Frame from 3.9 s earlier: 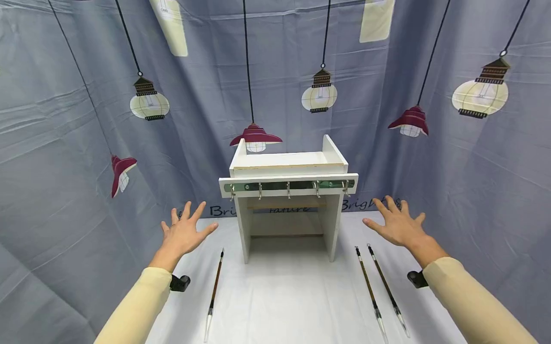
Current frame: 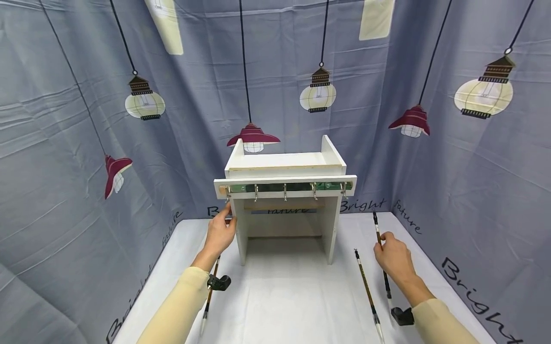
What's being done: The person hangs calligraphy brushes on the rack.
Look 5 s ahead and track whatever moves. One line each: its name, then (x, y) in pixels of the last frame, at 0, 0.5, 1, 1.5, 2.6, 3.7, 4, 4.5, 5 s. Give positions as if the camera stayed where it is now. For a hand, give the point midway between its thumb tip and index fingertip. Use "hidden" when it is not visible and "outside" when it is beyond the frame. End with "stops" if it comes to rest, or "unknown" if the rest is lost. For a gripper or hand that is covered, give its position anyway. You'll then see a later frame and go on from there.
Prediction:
dark brown calligraphy brush: (383, 263) (375, 251) (361, 243) (336, 239) (320, 244) (312, 234) stops
right hand: (388, 242) (382, 234) (369, 231) (343, 233) (326, 234) (323, 234) (336, 235) (362, 248) (373, 265)

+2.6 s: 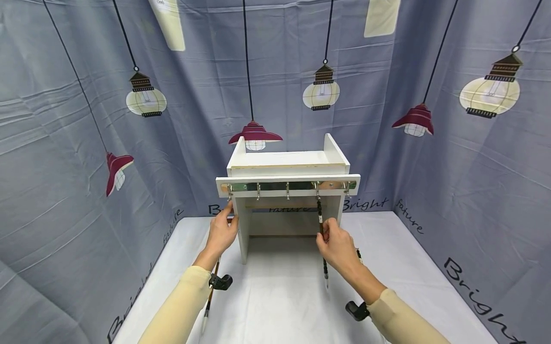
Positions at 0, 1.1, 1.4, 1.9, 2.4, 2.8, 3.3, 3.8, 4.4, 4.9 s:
dark brown calligraphy brush: (323, 243) (314, 233) stops
brown calligraphy brush: (371, 294) (371, 294) (371, 294) (371, 294) (371, 294) (371, 294) (372, 293) (373, 284) (369, 265) (363, 250)
right hand: (328, 233) (326, 233) (338, 234) (364, 247) (375, 264) (375, 275) (377, 280) (378, 272) (375, 251) (372, 242)

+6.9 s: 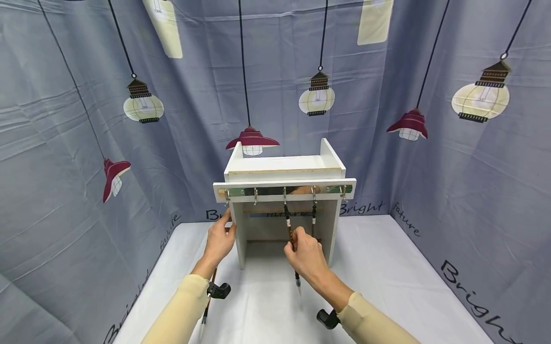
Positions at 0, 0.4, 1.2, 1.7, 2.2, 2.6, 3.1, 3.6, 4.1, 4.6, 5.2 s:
brown calligraphy brush: (293, 247) (293, 248) (286, 237) stops
left hand: (241, 215) (240, 215) (241, 215) (241, 215) (240, 215) (240, 215) (240, 215) (240, 215) (231, 220) (221, 246) (222, 267)
right hand: (299, 243) (299, 244) (292, 237) (301, 241) (335, 236) (347, 219) (346, 209) stops

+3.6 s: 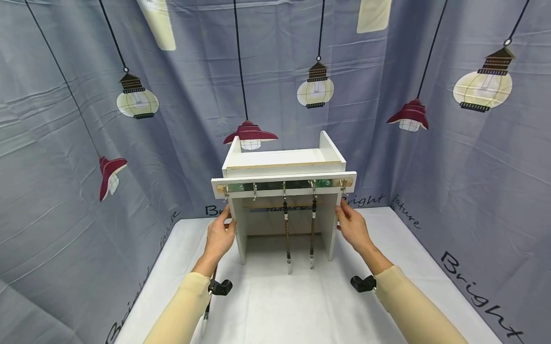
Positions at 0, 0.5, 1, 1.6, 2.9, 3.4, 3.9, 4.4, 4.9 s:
reddish-brown calligraphy brush: (210, 294) (210, 294) (210, 294) (209, 293) (209, 289) (213, 269) (221, 253) (227, 242) (241, 238)
left hand: (240, 211) (231, 216) (221, 242) (223, 263) (219, 264) (220, 246) (224, 233) (229, 225) (245, 224)

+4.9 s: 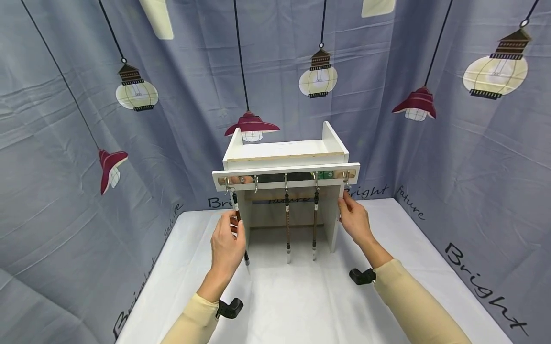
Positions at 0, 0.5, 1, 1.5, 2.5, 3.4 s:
reddish-brown calligraphy brush: (241, 232) (257, 235) (257, 236) (256, 237) (259, 231) (259, 225)
left hand: (247, 218) (264, 219) stops

